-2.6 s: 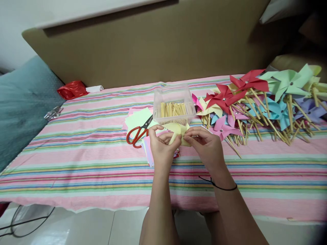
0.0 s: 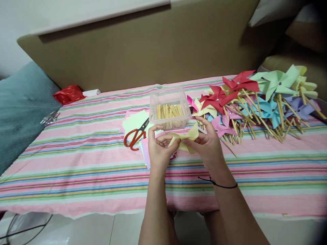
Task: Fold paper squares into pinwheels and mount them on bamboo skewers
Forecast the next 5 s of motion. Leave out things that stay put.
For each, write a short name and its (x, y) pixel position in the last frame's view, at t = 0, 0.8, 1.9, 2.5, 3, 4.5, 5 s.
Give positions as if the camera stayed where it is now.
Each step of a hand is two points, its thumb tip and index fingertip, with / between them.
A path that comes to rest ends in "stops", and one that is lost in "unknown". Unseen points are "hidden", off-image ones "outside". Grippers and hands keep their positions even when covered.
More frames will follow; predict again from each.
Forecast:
pale yellow paper pinwheel: (184, 138) (183, 135) (148, 137) (138, 139) (149, 143) (163, 150) (164, 150)
bamboo skewer: hidden hidden hidden hidden (172, 124) (181, 143) (183, 143)
left hand: (181, 140)/(163, 130) (179, 136)/(164, 128) (144, 135)/(134, 134) (132, 138)/(125, 135) (144, 139)/(138, 132) (158, 136)/(153, 129) (160, 136)/(154, 131)
right hand: (183, 137)/(195, 115) (184, 137)/(196, 120) (165, 107)/(164, 108) (155, 113)/(158, 113) (171, 123)/(171, 126) (184, 146)/(180, 144) (186, 146)/(180, 143)

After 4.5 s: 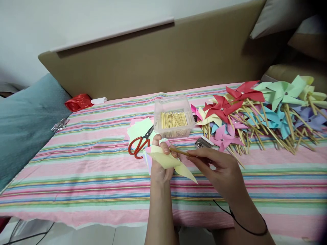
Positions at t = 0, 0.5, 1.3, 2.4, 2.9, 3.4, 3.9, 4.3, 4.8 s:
pale yellow paper pinwheel: (170, 161) (171, 161) (171, 156) (177, 138) (186, 136) (183, 139) (182, 147) (181, 149) (178, 139)
bamboo skewer: (188, 154) (189, 155) (188, 156) (190, 158) (198, 156) (195, 158) (195, 157) stops
left hand: (165, 148)/(160, 139) (167, 148)/(160, 141) (170, 148)/(161, 140) (176, 136)/(160, 135) (178, 137)/(170, 135) (182, 139)/(180, 136) (183, 148)/(177, 142) (183, 151)/(178, 145) (178, 143)/(168, 130)
right hand: (191, 157)/(186, 156) (192, 157)/(187, 155) (194, 159)/(186, 155) (189, 162)/(187, 166) (198, 160)/(197, 162) (195, 163)/(192, 165) (198, 158)/(194, 156) (201, 157)/(196, 154) (199, 161)/(193, 159)

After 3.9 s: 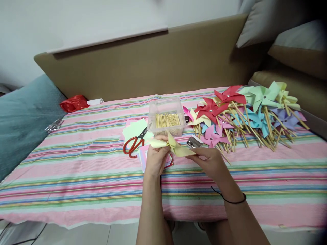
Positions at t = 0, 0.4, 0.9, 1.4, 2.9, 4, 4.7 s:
pale yellow paper pinwheel: (172, 146) (171, 147) (168, 138) (162, 144) (160, 148) stops
bamboo skewer: (184, 155) (184, 154) (183, 153) (181, 158) stops
left hand: (171, 145)/(167, 140) (171, 147)/(167, 143) (167, 141)/(159, 130) (141, 137)/(154, 127) (147, 138)/(153, 135) (143, 138)/(151, 136) (136, 138)/(146, 130)
right hand: (186, 155)/(183, 154) (189, 154)/(184, 152) (188, 158)/(182, 157) (183, 162)/(180, 165) (180, 161)/(179, 169) (181, 160)/(179, 167) (182, 160)/(182, 168)

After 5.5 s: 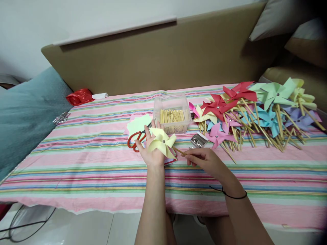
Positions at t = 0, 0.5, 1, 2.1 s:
pale yellow paper pinwheel: (163, 142) (162, 145) (162, 147) (159, 159)
bamboo skewer: (183, 153) (182, 155) (183, 156) (183, 161)
right hand: (186, 156)/(182, 160) (185, 157)/(181, 161) (186, 157)/(182, 161) (186, 162)/(189, 167)

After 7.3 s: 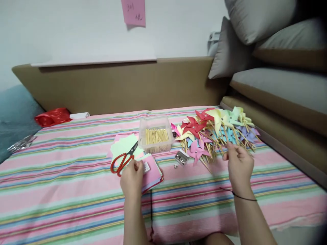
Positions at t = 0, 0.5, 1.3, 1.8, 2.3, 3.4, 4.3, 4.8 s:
pale yellow paper pinwheel: (219, 118) (219, 113) (225, 113) stops
bamboo skewer: (226, 135) (228, 124) (225, 128) (225, 128) (225, 128) hidden hidden hidden
pink paper square: (150, 175) (150, 175) (150, 175) (144, 176) (142, 179) hidden hidden hidden
pack of colored paper squares: (149, 175) (149, 175) (149, 175) (146, 176) (144, 179) (149, 184) stops
left hand: (140, 161)/(139, 170) (133, 166)/(126, 174) (129, 167)/(125, 174) (147, 172)/(138, 165) (139, 174)/(135, 167) unknown
right hand: (228, 142)/(225, 149) (225, 122)/(228, 129) (233, 136)/(235, 136) (164, 165)/(161, 165) (155, 174)/(155, 167) unknown

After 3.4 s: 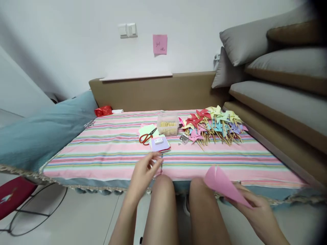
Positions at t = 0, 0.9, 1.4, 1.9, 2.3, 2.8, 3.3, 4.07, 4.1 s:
pink paper square: (225, 186) (206, 229) (189, 197) (185, 193) (184, 193) (183, 190) (188, 189) (184, 188) (184, 188)
left hand: (165, 160)/(164, 158) (181, 204)/(195, 201) (186, 195)/(183, 190) (185, 190)/(182, 185) (183, 189)/(179, 183) (185, 189)/(180, 184) (189, 187)/(186, 183) (186, 187)/(182, 182) (186, 187)/(182, 182)
right hand: (226, 199)/(227, 196) (218, 204)/(216, 212) (208, 183)/(204, 173) (196, 185)/(194, 187) (195, 186)/(193, 181) (195, 191)/(192, 186) (197, 190)/(196, 188) (195, 191)/(196, 178) (195, 191)/(196, 178)

